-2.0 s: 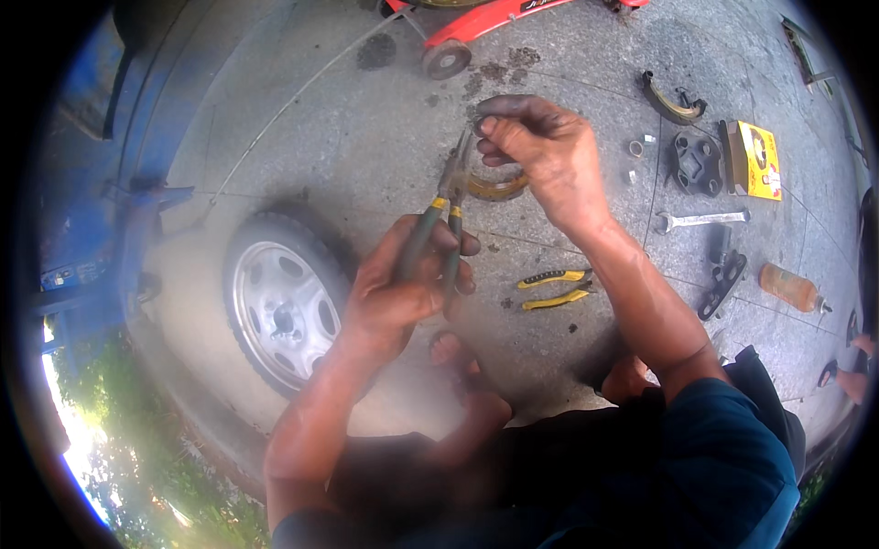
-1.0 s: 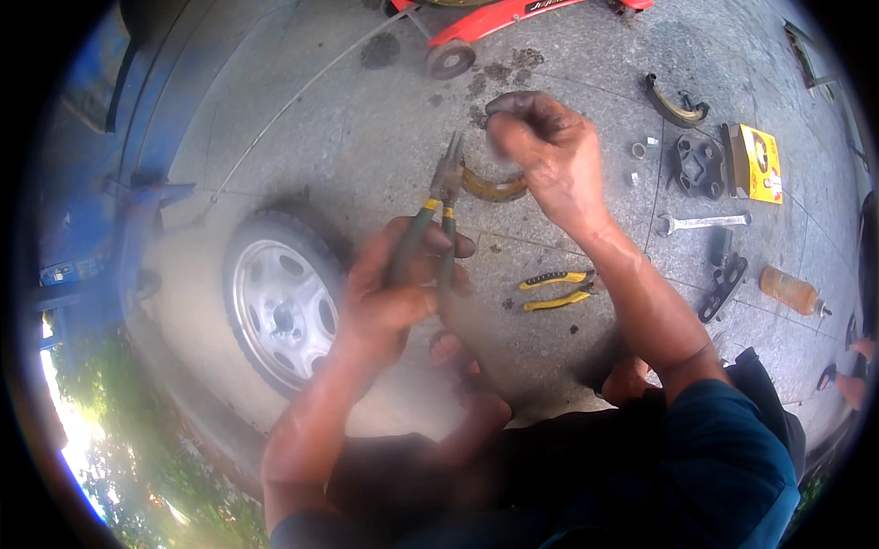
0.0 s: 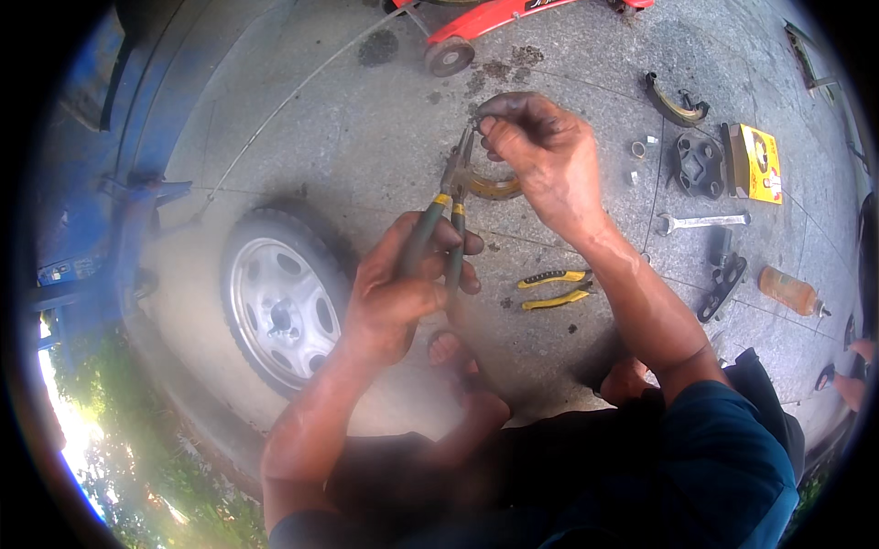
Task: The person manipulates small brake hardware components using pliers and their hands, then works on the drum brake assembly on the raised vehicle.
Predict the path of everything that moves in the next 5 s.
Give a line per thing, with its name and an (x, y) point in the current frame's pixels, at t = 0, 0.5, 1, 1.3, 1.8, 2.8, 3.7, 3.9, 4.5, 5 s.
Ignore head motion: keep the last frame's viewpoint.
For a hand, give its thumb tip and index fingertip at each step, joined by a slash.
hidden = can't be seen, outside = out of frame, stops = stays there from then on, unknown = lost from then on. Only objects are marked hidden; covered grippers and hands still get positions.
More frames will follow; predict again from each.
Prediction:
green-handled needle-nose pliers: (449, 206) (451, 206) (449, 204) (448, 205) (453, 206) (448, 200) (423, 22) (435, 14) (435, 7) (434, 8)
left hand: (442, 296)/(454, 234) (446, 296)/(456, 232) (448, 294)/(453, 232) (447, 293)/(454, 229) (460, 291)/(455, 220) (466, 282)/(455, 218) (472, 67)/(462, 39) (491, 61)/(484, 40) (483, 47)/(483, 23) (471, 43)/(466, 9)
right hand: (493, 123)/(486, 115) (492, 124)/(488, 115) (490, 125)/(486, 116) (491, 125)/(486, 117) (488, 128)/(485, 121) (488, 124)/(483, 115) outside outside outside outside

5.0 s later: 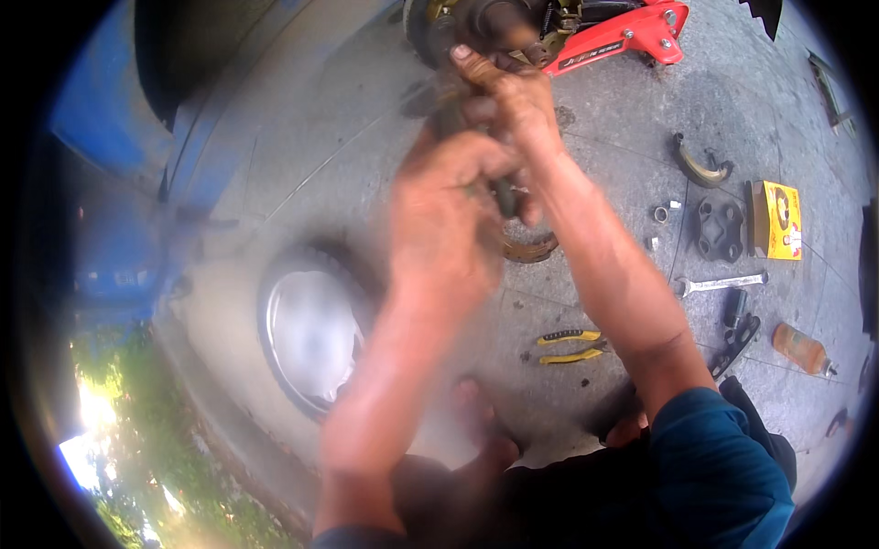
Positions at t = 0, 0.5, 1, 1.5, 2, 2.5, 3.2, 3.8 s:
left hand: (496, 158)/(494, 113) (522, 144)/(528, 131) (531, 154)/(513, 129) (478, 144)/(481, 122) (450, 132)/(469, 107) (510, 126)/(510, 104) (509, 147)/(519, 139) (521, 115)/(504, 125)

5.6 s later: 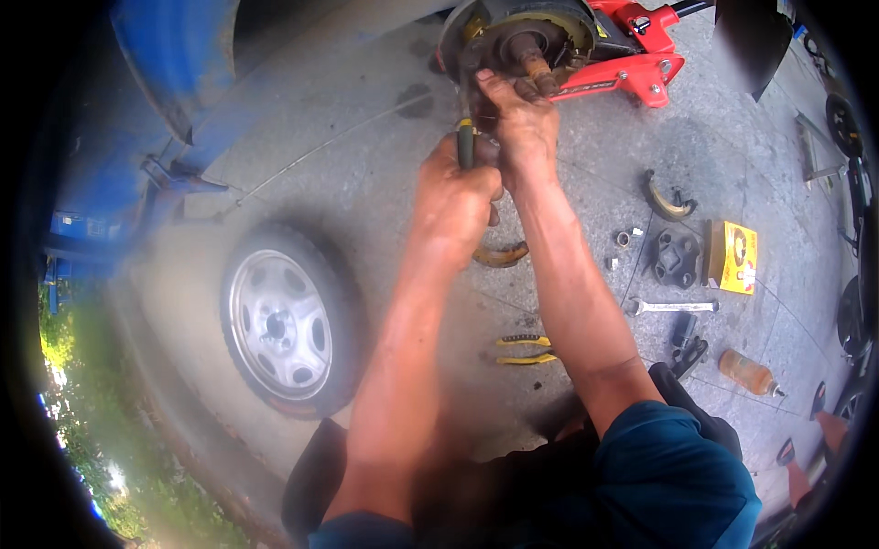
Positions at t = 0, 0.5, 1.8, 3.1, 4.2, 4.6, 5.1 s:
green-handled needle-nose pliers: (467, 126) (485, 118) (471, 133) (389, 294) (354, 304) (368, 303) (383, 312)
small metal brake retaining clip: hidden hidden hidden (414, 249) (476, 194) (432, 239) (397, 275)
left hand: (493, 181)/(497, 161) (519, 156)/(508, 137) (477, 189)/(476, 181) (372, 316)/(378, 284) (364, 319)/(348, 305) (374, 317)/(351, 297) (385, 328)/(371, 302)
right hand: (490, 72)/(482, 79) (482, 75)/(494, 67) (477, 72)/(481, 72) (416, 263)/(416, 246) (485, 206)/(464, 212) (420, 258)/(421, 259) (397, 278)/(399, 265)

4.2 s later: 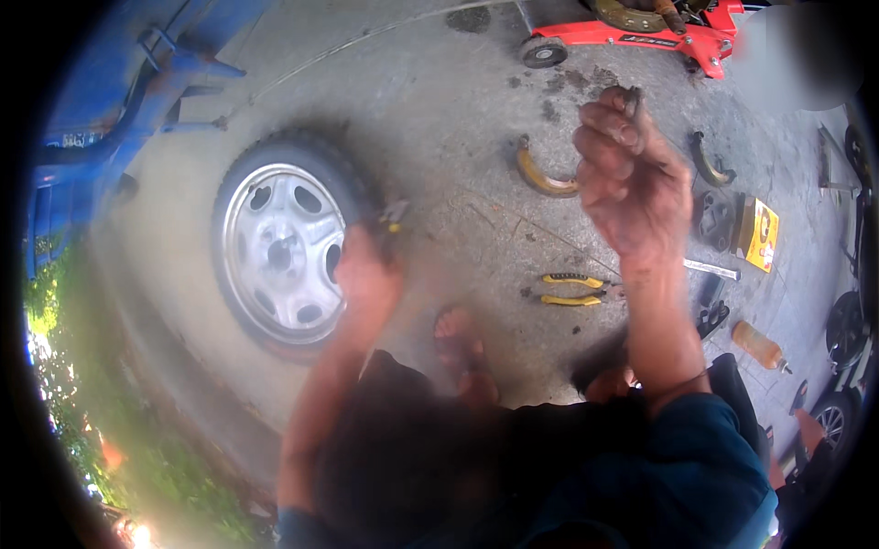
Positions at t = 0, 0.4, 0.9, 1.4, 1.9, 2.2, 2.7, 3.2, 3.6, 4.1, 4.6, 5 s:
green-handled needle-nose pliers: (390, 225) (413, 223) (435, 234) (451, 253) (447, 256) (448, 237) (465, 218) (481, 212) stops
small metal brake retaining clip: (633, 99) (553, 140) (477, 184) (489, 192) (498, 165) (490, 169) (517, 138) (513, 139) (510, 140) stops
left hand: (400, 244)/(382, 226) (418, 240)/(393, 215) (434, 253)/(422, 220) (454, 293)/(466, 259) (434, 313)/(470, 269) (445, 312)/(471, 252) (467, 309)/(478, 248) (490, 294)/(481, 229) (468, 298)/(482, 228) (468, 296)/(480, 223) (494, 292)/(474, 223) (494, 293)/(480, 228)
right hand: (642, 113)/(611, 115) (505, 168)/(499, 172) (482, 187)/(476, 174) (498, 187)/(489, 181) (506, 163)/(488, 156) (495, 170)/(482, 159) (526, 134)/(517, 128) (525, 137)/(517, 129) unknown

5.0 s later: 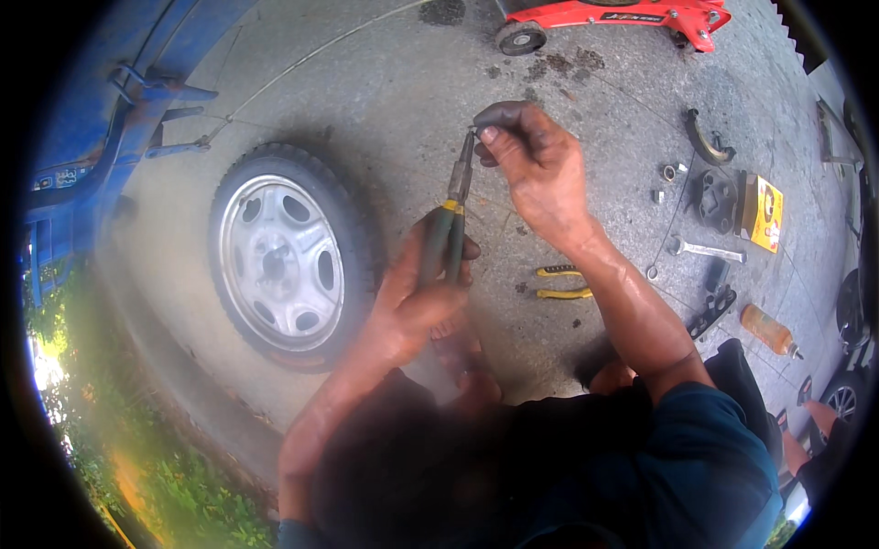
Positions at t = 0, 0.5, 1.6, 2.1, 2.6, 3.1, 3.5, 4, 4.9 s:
green-handled needle-nose pliers: (453, 209) (455, 203) outside outside outside outside outside outside (617, 1)
left hand: (470, 296)/(458, 227) (473, 290)/(453, 214) (573, 92)/(558, 44) (601, 71)/(581, 35) (645, 67)/(593, 31) (649, 77)/(605, 39) (616, 78)/(600, 53) (583, 85)/(574, 75) (584, 77)/(585, 77)
right hand: (490, 132)/(483, 124) (493, 129)/(487, 122) outside outside outside outside outside outside outside

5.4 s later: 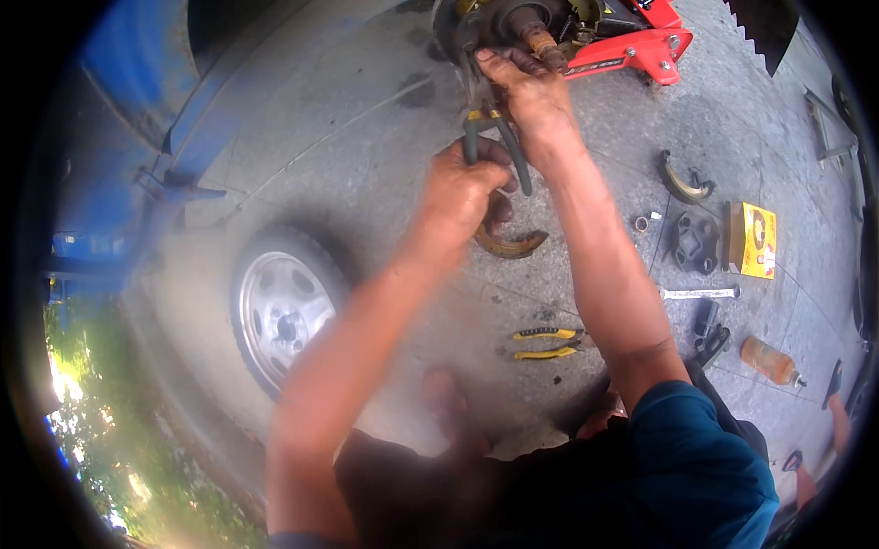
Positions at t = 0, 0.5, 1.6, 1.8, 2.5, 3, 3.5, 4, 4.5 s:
green-handled needle-nose pliers: (485, 119) (490, 115) (481, 135) (471, 116) (534, 252) (559, 321) stops
left hand: (504, 168)/(506, 161) (510, 157)/(511, 158) (467, 46)/(439, 51) (461, 49)/(432, 48) (421, 191)/(413, 163) (279, 394)/(274, 401) (273, 315)/(259, 304) (307, 177)/(293, 149) (350, 164)/(351, 138)
right hand: (486, 50)/(487, 48) (483, 59)/(478, 68) (459, 115)/(448, 118) (444, 143)/(461, 130) (565, 332)/(563, 321) (524, 185)/(528, 181) (552, 43)/(557, 53) (543, 91)/(544, 47) (556, 64)/(524, 72)

